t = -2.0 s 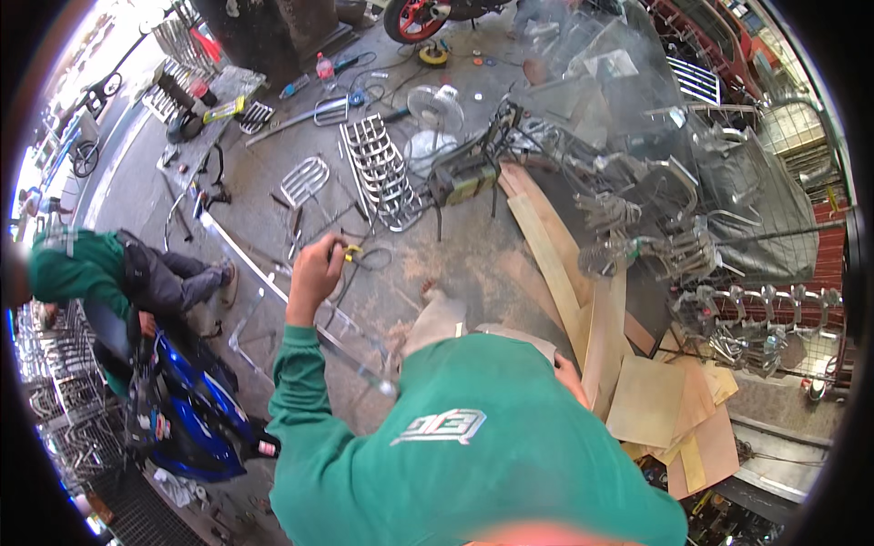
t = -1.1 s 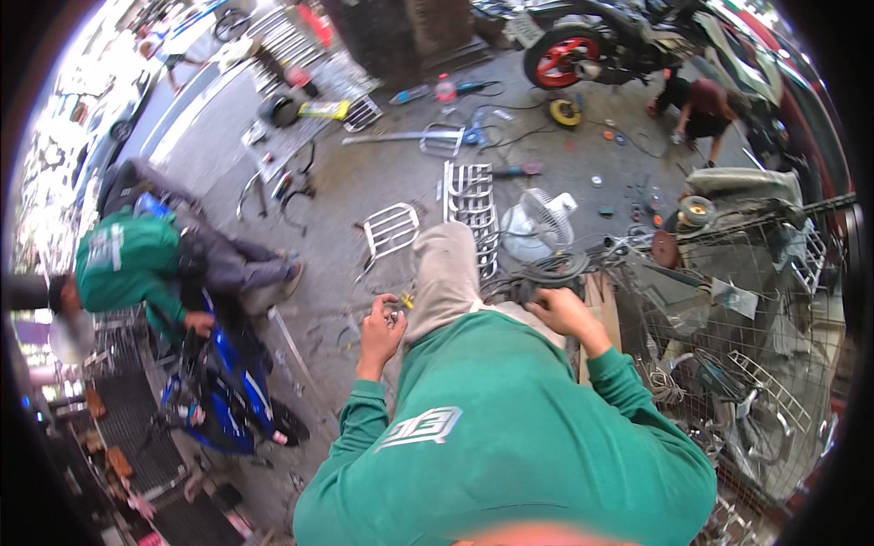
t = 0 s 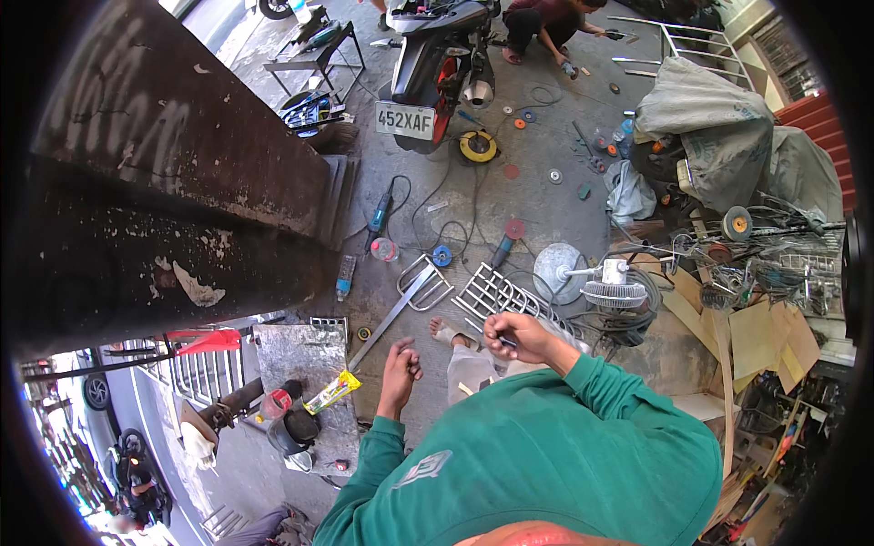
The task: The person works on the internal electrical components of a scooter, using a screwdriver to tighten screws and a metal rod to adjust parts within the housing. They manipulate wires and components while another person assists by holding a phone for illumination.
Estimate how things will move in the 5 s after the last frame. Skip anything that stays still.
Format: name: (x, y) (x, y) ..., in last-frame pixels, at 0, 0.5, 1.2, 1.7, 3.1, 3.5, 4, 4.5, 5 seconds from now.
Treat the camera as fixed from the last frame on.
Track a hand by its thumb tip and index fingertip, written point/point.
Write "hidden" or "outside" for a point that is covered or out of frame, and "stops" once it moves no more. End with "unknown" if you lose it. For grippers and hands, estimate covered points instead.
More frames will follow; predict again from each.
flat metal bracket plate with holes: hidden hidden hidden outside (437, 19) stops
long silver bolt: (505, 340) (462, 249) (497, 32) (504, 16) (439, 17) (439, 23) (442, 22) hidden hidden
left hand: (408, 349)/(412, 339) (450, 240)/(471, 261) (464, 34)/(484, 49) outside (440, 29)/(428, 26) stops
right hand: (499, 325)/(495, 335) (460, 262)/(457, 246) (496, 32)/(494, 31) (504, 14)/(502, 17) (437, 15)/(431, 17) (443, 20)/(436, 22) stops

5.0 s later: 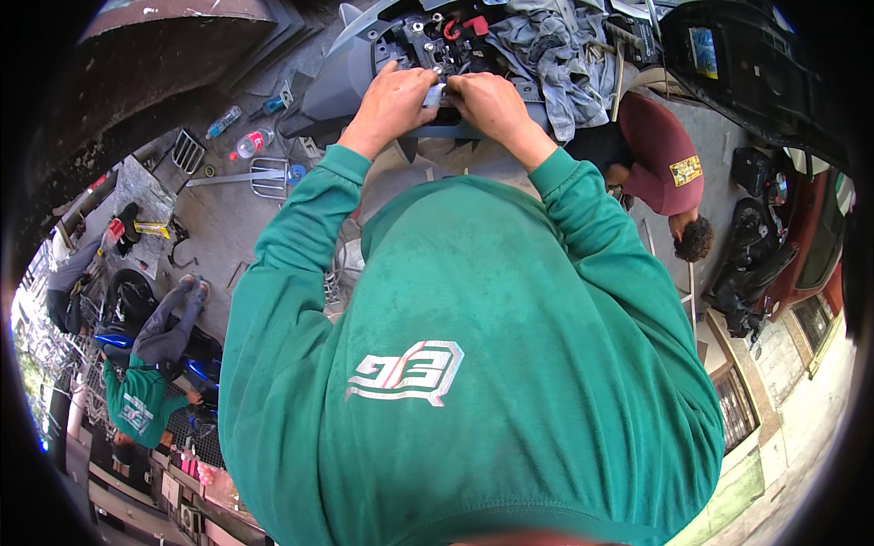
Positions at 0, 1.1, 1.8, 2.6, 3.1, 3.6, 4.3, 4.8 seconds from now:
long silver bolt: hidden hidden hidden hidden hidden (497, 53) (523, 104) (538, 140)
handful of small bolts and spacers: hidden hidden hidden hidden hidden (478, 24) (526, 37) (512, 41)
left hand: (430, 105)/(431, 83) (431, 105)/(433, 83) (429, 107)/(432, 84) (427, 105)/(434, 80) (423, 102)/(419, 80) outside/(507, 15) (526, 18)/(545, 19) (517, 13)/(527, 23)
right hand: (454, 98)/(453, 92) (443, 96)/(460, 92) (446, 91)/(460, 85) (442, 91)/(453, 84) (434, 86)/(450, 90) (519, 50)/(498, 60) (583, 127)/(578, 108) (547, 143)/(533, 136)

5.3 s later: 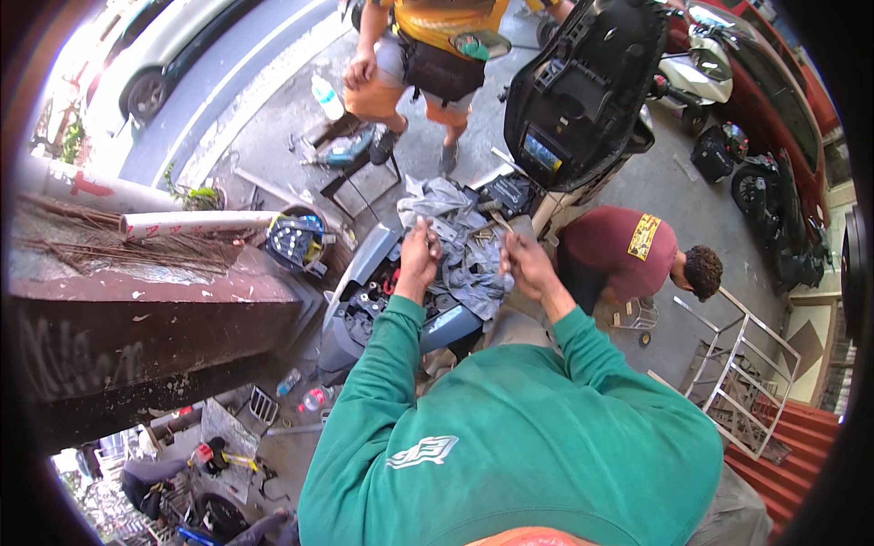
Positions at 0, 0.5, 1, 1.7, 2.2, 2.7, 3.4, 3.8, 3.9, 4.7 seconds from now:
long silver bolt: (507, 229) (482, 118) (474, 118) (493, 125) (490, 129) (474, 238) hidden hidden hidden hidden
handful of small bolts and spacers: (432, 243) (442, 298) (453, 354) (422, 381) (434, 364) (469, 333) (439, 363) hidden hidden hidden
left hand: (419, 218)/(432, 222) (416, 305)/(432, 313) (438, 339)/(450, 337) (416, 370)/(425, 366) (425, 347)/(435, 347) (459, 324)/(465, 320) (431, 360)/(433, 346) (409, 342)/(415, 340) (396, 341)/(389, 333) (400, 337)/(387, 320)
right hand: (510, 235)/(500, 241) (490, 117)/(483, 115) (481, 114)/(474, 116) (505, 126)/(498, 125) (496, 129)/(486, 135) (476, 236)/(472, 239) (484, 216)/(480, 216) (532, 279)/(535, 285) (548, 315)/(553, 315) (503, 293)/(499, 298)

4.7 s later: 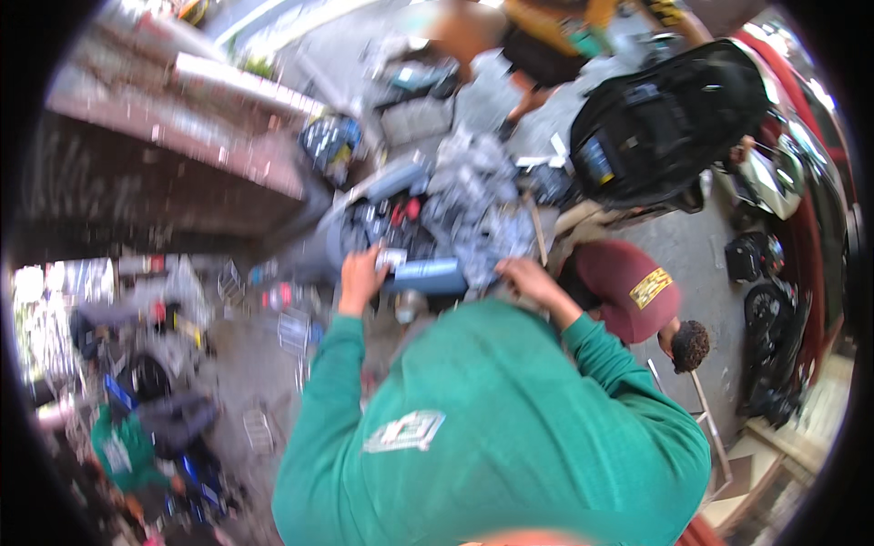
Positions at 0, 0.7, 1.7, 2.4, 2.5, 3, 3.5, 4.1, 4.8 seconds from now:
long silver bolt: hidden (492, 223) (426, 284) hidden hidden hidden (469, 205) (451, 230) (415, 213)
left hand: (387, 266)/(383, 244) (379, 264)/(387, 257) (411, 275)/(424, 281) (387, 270)/(386, 249) (387, 271)/(386, 250) (386, 272)/(387, 251) (463, 213)/(466, 201) (409, 226)/(413, 237) (391, 227)/(397, 225)
right hand: (502, 269)/(496, 272) (502, 224)/(486, 220) (428, 291)/(426, 279) (411, 257)/(421, 252) (411, 256)/(419, 249) (414, 256)/(413, 251) (481, 187)/(466, 191) (448, 231)/(449, 227) (418, 217)/(418, 208)

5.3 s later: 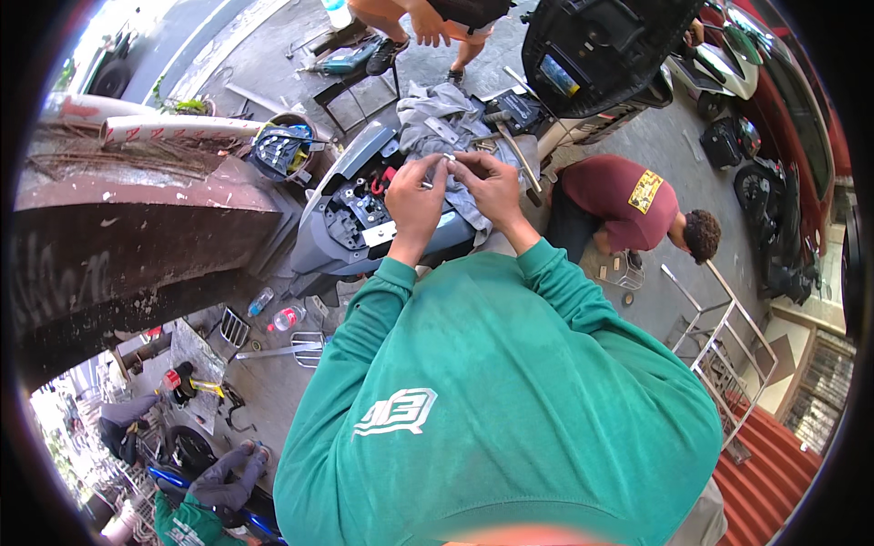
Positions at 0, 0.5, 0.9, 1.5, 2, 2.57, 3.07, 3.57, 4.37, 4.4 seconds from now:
left hand: (446, 163)/(440, 161) (370, 237)/(367, 226) (378, 248)/(373, 227) (202, 298)/(230, 306) (386, 241)/(372, 229) (380, 243)/(374, 224) (380, 244)/(375, 225) (380, 244)/(375, 225) (373, 239)/(367, 219) (372, 238)/(366, 220)
right hand: (454, 164)/(454, 155) (406, 222)/(404, 219) (405, 220)/(406, 214) (402, 218)/(405, 215) (401, 224)/(408, 214) (400, 223)/(411, 218) (400, 221)/(414, 213) (400, 220)/(413, 213) stops

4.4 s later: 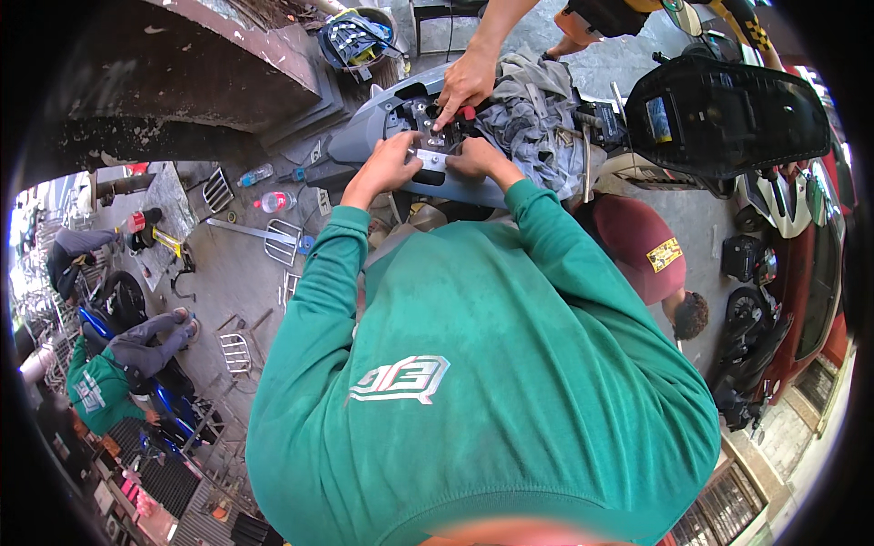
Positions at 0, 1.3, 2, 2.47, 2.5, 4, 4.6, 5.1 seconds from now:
flat metal bracket plate with holes: (539, 103) (539, 103) (539, 103) (539, 103) (539, 103) (532, 95) (543, 96) (472, 136)
left hand: (420, 161)/(422, 141) (417, 174)/(416, 150) (419, 172)/(418, 149) (415, 171)/(413, 147) (414, 171)/(412, 147) (420, 151)/(411, 153) (385, 118)/(388, 146) (434, 124)/(446, 137)
right hand: (450, 157)/(460, 164) (432, 163)/(443, 157) (446, 152)/(456, 151) (447, 165)/(450, 160) (447, 165)/(448, 161) (528, 99)/(540, 101) (540, 98)/(546, 93) (468, 137)/(476, 125)

